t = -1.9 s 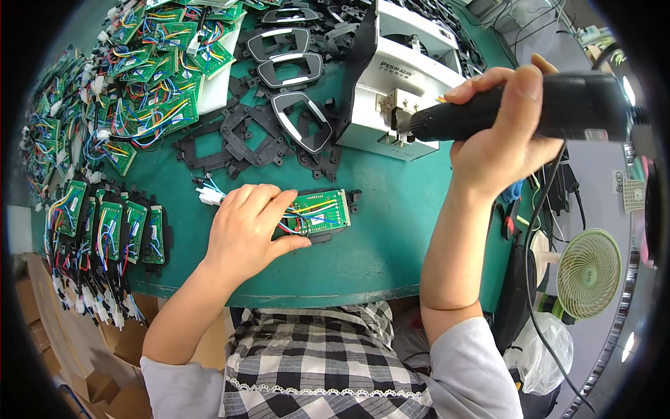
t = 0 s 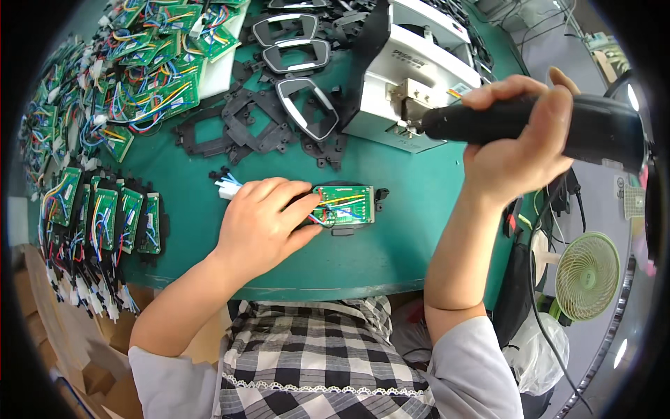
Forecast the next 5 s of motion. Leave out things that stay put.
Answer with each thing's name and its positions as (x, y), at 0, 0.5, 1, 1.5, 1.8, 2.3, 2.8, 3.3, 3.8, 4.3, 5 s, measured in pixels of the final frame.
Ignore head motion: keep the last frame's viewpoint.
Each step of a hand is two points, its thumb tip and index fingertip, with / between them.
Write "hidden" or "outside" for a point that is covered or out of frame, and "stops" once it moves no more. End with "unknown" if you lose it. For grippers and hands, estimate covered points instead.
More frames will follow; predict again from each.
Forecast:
black electric screwdriver: (532, 123) (433, 115) (417, 112) (459, 129) (550, 116) (532, 109) (425, 163) (413, 205) (481, 162) (483, 158) (489, 170)
wired green circuit board on black frame: (337, 206) (343, 209) (341, 209) (340, 209) (342, 207) (341, 208) (341, 210) (333, 204) (320, 195) (39, 219) (40, 220)
black plastic frame with silver trim: (308, 108) (308, 108) (308, 108) (308, 108) (308, 108) (308, 108) (308, 108) (308, 108) (308, 108) (308, 108) (329, 204)
left hand: (311, 230)/(316, 199) (312, 228)/(319, 201) (313, 229)/(318, 202) (317, 231)/(317, 201) (326, 224)/(316, 202) (323, 210)/(314, 199) (321, 208)/(317, 195) (320, 206)/(316, 196) (308, 226)/(307, 189) (44, 220)/(32, 206) (319, 189)/(325, 165)
right hand: (552, 81)/(540, 61) (408, 97)/(417, 53) (357, 113)/(384, 63) (483, 121)/(460, 61) (580, 85)/(561, 56) (552, 75)/(543, 53) (407, 176)/(411, 89) (366, 238)/(384, 116) (550, 143)/(511, 95) (531, 140)/(503, 112) (535, 157)/(510, 129)

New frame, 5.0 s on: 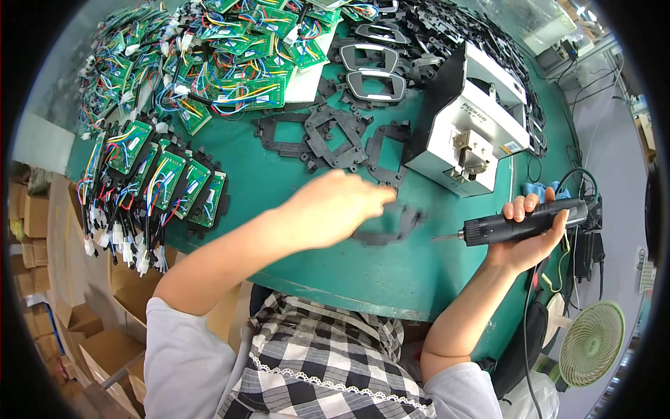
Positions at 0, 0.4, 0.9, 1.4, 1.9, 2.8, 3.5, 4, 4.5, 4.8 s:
black electric screwdriver: (523, 222) (518, 219) (563, 209) (565, 178) (524, 212) (506, 221) (573, 178) (567, 178) (517, 214) (511, 219)
green circuit board with colored wires: (254, 93) (254, 93) (304, 93) (354, 177) (380, 233) (377, 231) (378, 226) (380, 221) stops
left hand: (378, 208)/(387, 189) (240, 107)/(250, 76) (289, 123)/(280, 79) (328, 201)/(336, 158) (363, 254)/(372, 218) (360, 254)/(366, 219) (354, 244)/(361, 205) (354, 241)/(361, 203) stops
right hand: (565, 216)/(548, 188) (560, 211)/(544, 183) (602, 205)/(591, 171) (589, 156)/(581, 130) (538, 203)/(534, 165) (481, 222)/(499, 169) (600, 158)/(592, 130) (582, 144)/(581, 125) (528, 210)/(527, 160) (517, 218)/(517, 165)

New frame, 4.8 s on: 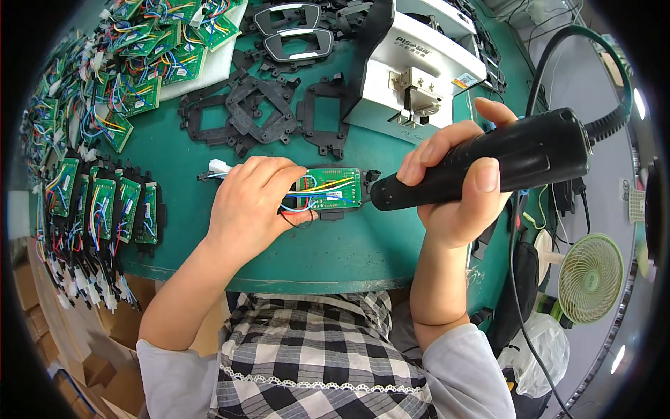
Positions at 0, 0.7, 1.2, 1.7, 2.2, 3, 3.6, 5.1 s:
black electric screwdriver: (479, 162) (475, 185) (551, 130) (541, 113) (424, 87) (439, 95) (541, 98) (544, 93)
black plastic frame with silver trim: (330, 191) (330, 190) (339, 197) (339, 196) (338, 199) (337, 197) (340, 197) (346, 194)
green circuit board with colored wires: (329, 189) (329, 188) (338, 196) (339, 195) (338, 197) (337, 196) (339, 196) (346, 193)
left hand: (305, 216)/(300, 174) (304, 219)/(300, 174) (311, 222)/(311, 182) (310, 218)/(314, 188) (311, 219)/(321, 187) (311, 216)/(319, 189) (319, 194)/(315, 182) (309, 239)/(317, 213)
right hand: (487, 161)/(475, 95) (467, 204)/(473, 114) (604, 127)/(576, 75) (568, 79)/(543, 47) (368, 68)/(397, 34) (413, 67)/(411, 34) (561, 56)/(545, 38) (559, 60)/(545, 43)

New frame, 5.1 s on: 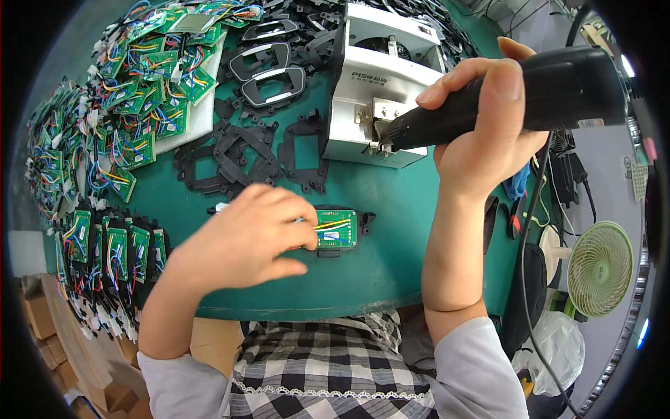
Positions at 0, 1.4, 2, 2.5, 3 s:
black electric screwdriver: (502, 102) (412, 210) (451, 172) (457, 175) (451, 173)
black plastic frame with silver trim: (328, 229) (316, 230) (52, 247) (67, 253) (64, 289)
green circuit board with colored wires: (328, 228) (316, 228) (51, 247) (65, 253) (63, 289)
left hand: (299, 272)/(302, 250) (297, 238)/(306, 208) (59, 255)/(48, 247) (67, 265)/(56, 256) (107, 375)/(46, 323)
right hand: (507, 64)/(502, 40) (495, 178)/(448, 110) (507, 138)/(471, 114) (507, 144)/(474, 119) (496, 138)/(464, 120)

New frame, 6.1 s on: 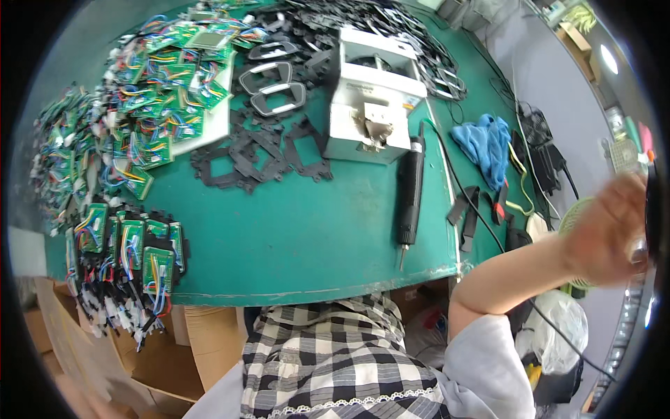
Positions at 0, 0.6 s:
left hand: (164, 369)/(137, 334) (177, 286)/(147, 259)
right hand: (630, 210)/(633, 163) (450, 142)/(449, 135)

